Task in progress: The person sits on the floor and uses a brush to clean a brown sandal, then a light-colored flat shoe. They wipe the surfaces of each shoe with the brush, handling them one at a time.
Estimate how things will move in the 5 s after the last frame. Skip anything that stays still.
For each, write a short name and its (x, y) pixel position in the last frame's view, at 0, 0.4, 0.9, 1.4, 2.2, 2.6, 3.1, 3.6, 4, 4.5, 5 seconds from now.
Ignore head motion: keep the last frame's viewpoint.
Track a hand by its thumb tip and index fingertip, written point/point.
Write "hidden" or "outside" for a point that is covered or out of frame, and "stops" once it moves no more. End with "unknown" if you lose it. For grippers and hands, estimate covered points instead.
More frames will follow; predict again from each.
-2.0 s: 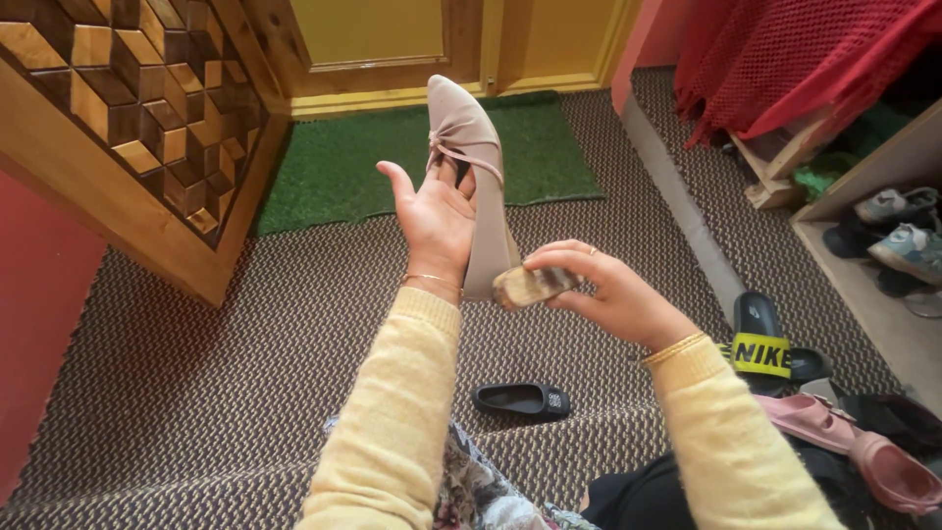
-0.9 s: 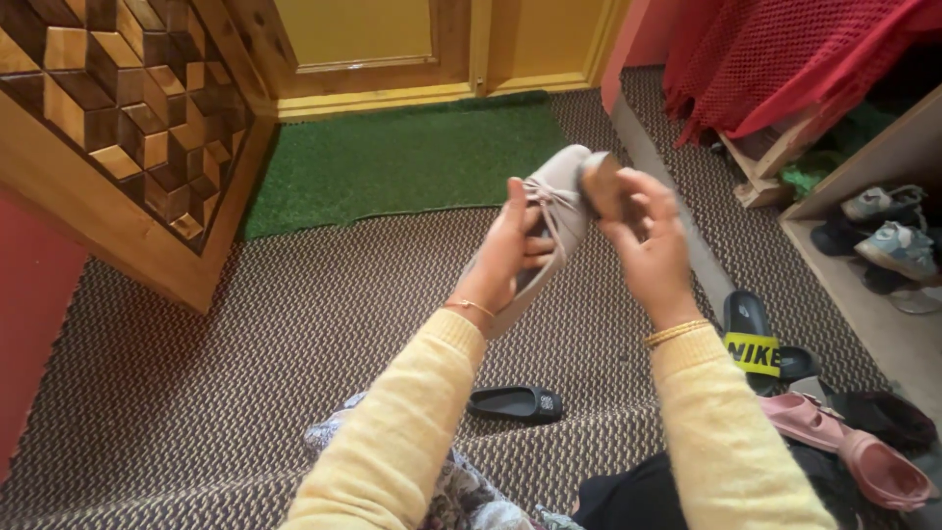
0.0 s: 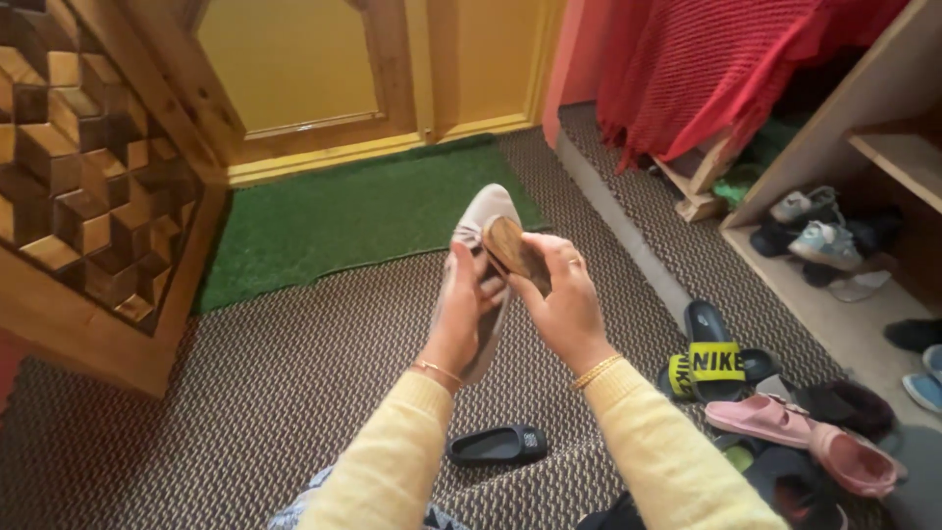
beige pointed flat shoe: (486, 280) (469, 266) (459, 258) (516, 285) (462, 267) (471, 276) (462, 267) (462, 275) (449, 274) (445, 284) (436, 296)
wooden shoe brush: (514, 252) (508, 261) (507, 264) (538, 226) (521, 251) (560, 219) (544, 232) (558, 219) (541, 221) (546, 219) (501, 231)
left hand: (453, 243)/(494, 239) (411, 233)/(474, 220) (374, 230)/(438, 209) (477, 244)/(510, 242) (480, 242)/(488, 233) (512, 264)/(502, 252) (462, 242)/(495, 248) (485, 244)/(510, 250) (454, 233)/(494, 230) (493, 248)/(511, 241) (502, 261)/(513, 251)
right hand: (513, 278)/(527, 237) (506, 287)/(518, 246) (505, 290)/(518, 246) (538, 255)/(548, 217) (527, 274)/(538, 232) (545, 251)/(564, 209) (535, 266)/(552, 217) (542, 252)/(562, 209) (534, 253)/(555, 214) (525, 255)/(541, 212) (520, 262)/(528, 220)

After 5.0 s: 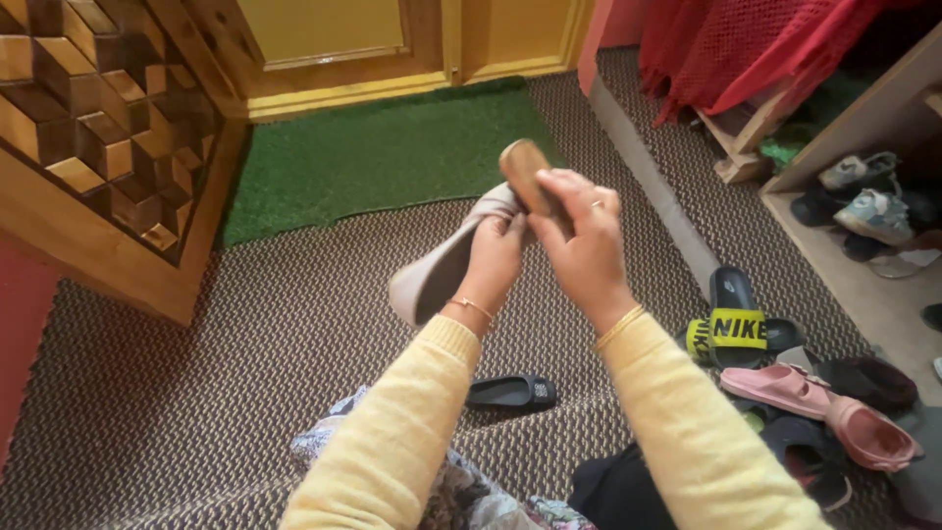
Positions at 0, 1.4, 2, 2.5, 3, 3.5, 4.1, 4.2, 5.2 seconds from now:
beige pointed flat shoe: (456, 247) (458, 244) (452, 266) (459, 279) (481, 246) (489, 244) (474, 252) (479, 246) (482, 257)
wooden shoe brush: (533, 181) (567, 173) (499, 213) (455, 253) (432, 270) (434, 271) (499, 221) (543, 209) (487, 223)
left hand: (528, 215)/(540, 205) (536, 215)/(536, 210) (540, 218)/(536, 209) (507, 229)/(518, 208) (498, 234)/(483, 217) (488, 248)/(468, 224) (523, 240)/(535, 224) (532, 257)/(553, 240) (563, 271)/(564, 246)
right hand: (550, 216)/(562, 171) (569, 204)/(566, 161) (542, 234)/(509, 201) (512, 265)/(471, 241) (486, 290)/(446, 264) (490, 288)/(453, 257) (534, 244)/(500, 212) (560, 226)/(534, 185) (524, 256)/(493, 216)

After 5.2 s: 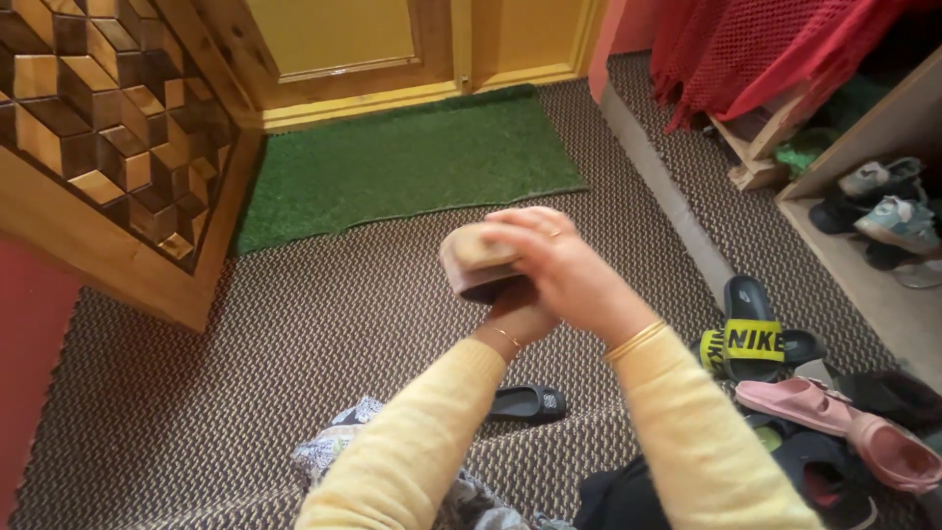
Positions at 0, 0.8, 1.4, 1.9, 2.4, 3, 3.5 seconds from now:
beige pointed flat shoe: (486, 277) (467, 273) (471, 275) (471, 282) (446, 271) (458, 268) (455, 267)
wooden shoe brush: (489, 246) (513, 245) (510, 239) (510, 237) (523, 217) (549, 206) (535, 202)
left hand: (567, 290)/(568, 265) (538, 274)/(553, 263) (534, 270)/(552, 256) (536, 264)/(548, 253) (530, 247)/(530, 235) (540, 248)/(543, 227) (539, 248)/(544, 228)
right hand: (526, 278)/(494, 239) (543, 268)/(505, 233) (553, 262)/(522, 228) (556, 256)/(527, 226) (558, 246)/(544, 204) (554, 241)/(558, 191) (546, 240)/(553, 188)

